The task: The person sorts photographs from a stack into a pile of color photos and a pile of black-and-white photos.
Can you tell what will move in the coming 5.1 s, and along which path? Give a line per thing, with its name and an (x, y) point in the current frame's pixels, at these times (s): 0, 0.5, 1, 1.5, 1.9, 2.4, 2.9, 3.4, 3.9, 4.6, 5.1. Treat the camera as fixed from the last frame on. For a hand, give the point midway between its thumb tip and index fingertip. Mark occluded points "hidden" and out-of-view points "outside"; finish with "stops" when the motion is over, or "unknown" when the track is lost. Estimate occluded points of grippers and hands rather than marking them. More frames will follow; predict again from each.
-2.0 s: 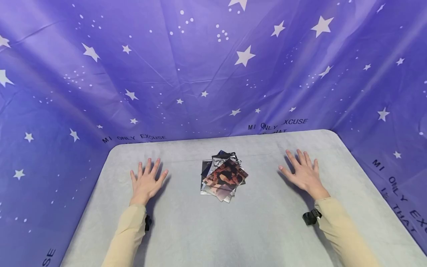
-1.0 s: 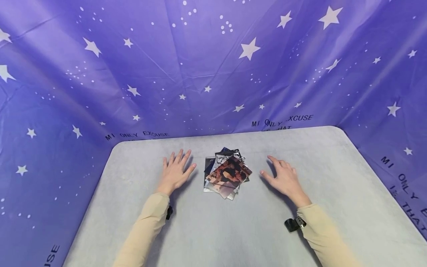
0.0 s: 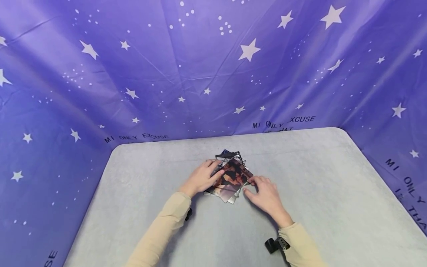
red-orange color photo: (231, 177) (230, 178) (229, 178) (229, 176) (232, 174) (239, 172) (247, 170) (262, 170) (276, 173) (285, 175) (283, 177)
left hand: (225, 167) (225, 169) (223, 171) (221, 173) (223, 172) (229, 173) (238, 171) (253, 171) (269, 171) (278, 175) (277, 177)
right hand: (250, 186) (247, 182) (245, 179) (245, 176) (248, 174) (255, 172) (264, 170) (280, 170) (295, 174) (301, 175) (299, 177)

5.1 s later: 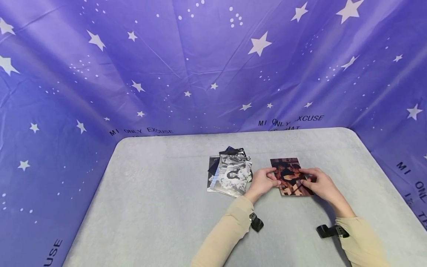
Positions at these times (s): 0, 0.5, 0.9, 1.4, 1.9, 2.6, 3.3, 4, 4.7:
black-and-white portrait photo: (232, 175) (232, 175) (232, 175) (232, 175) (232, 175) (232, 176) (233, 175) (230, 176) (213, 173)
left hand: (282, 176) (282, 177) (278, 178) (259, 177) (238, 176) (223, 171) (223, 172) (220, 173) (204, 171)
right hand: (305, 177) (304, 176) (302, 173) (283, 176) (265, 181) (254, 181) (251, 178) (245, 176) (229, 171)

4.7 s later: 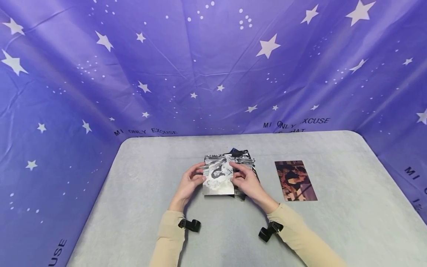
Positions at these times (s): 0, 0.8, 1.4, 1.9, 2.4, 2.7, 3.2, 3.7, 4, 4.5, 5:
black-and-white portrait photo: (218, 174) (198, 175) (184, 180) (177, 181) stops
left hand: (208, 172) (187, 173) (174, 178) (166, 180) (168, 179) (168, 180) (167, 179) (168, 181) (174, 181) (190, 182) (200, 180)
right hand: (233, 172) (213, 173) (199, 179) (191, 179) (191, 181) (190, 182) (190, 182) (198, 182) (205, 180) (215, 175) (227, 171)

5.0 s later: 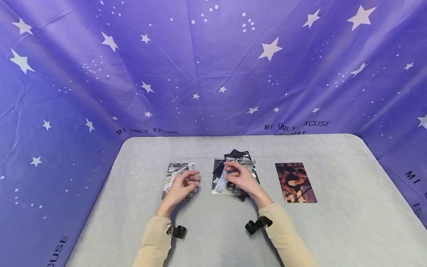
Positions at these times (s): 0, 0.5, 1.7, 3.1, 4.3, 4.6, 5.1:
black-and-white street scene photo: (238, 177) (238, 177) (238, 176) (235, 175) (220, 175) (214, 176) (205, 176)
left hand: (201, 180) (208, 179) (227, 176) (223, 173) (208, 173) (203, 175) (195, 175)
right hand: (228, 171) (239, 173) (255, 178) (250, 174) (234, 173) (228, 172) (221, 172)

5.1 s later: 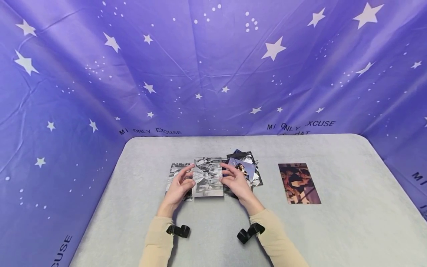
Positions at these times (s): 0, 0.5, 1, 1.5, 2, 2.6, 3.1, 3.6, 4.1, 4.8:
black-and-white street scene photo: (207, 177) (198, 178) (189, 181) (183, 182) stops
left hand: (197, 176) (187, 176) (178, 180) (172, 181) (172, 182) (173, 182) (171, 180) (175, 182) (182, 180) (197, 178)
right hand: (223, 173) (213, 175) (204, 178) (198, 179) (197, 179) (197, 179) (203, 178) (218, 178) (233, 175) (254, 176)

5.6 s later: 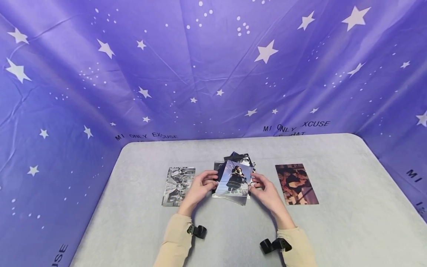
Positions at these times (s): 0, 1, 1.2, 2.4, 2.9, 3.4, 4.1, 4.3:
blue color photo of a person in black: (234, 180) (234, 180) (234, 181) (242, 177) (250, 176) (260, 177) (274, 179) (279, 181)
left hand: (219, 180) (222, 179) (222, 180) (230, 174) (238, 175) (248, 176) (264, 177) (269, 178)
right hand: (254, 182) (251, 179) (250, 178) (259, 174) (266, 174) (276, 175) (290, 175) (295, 176)

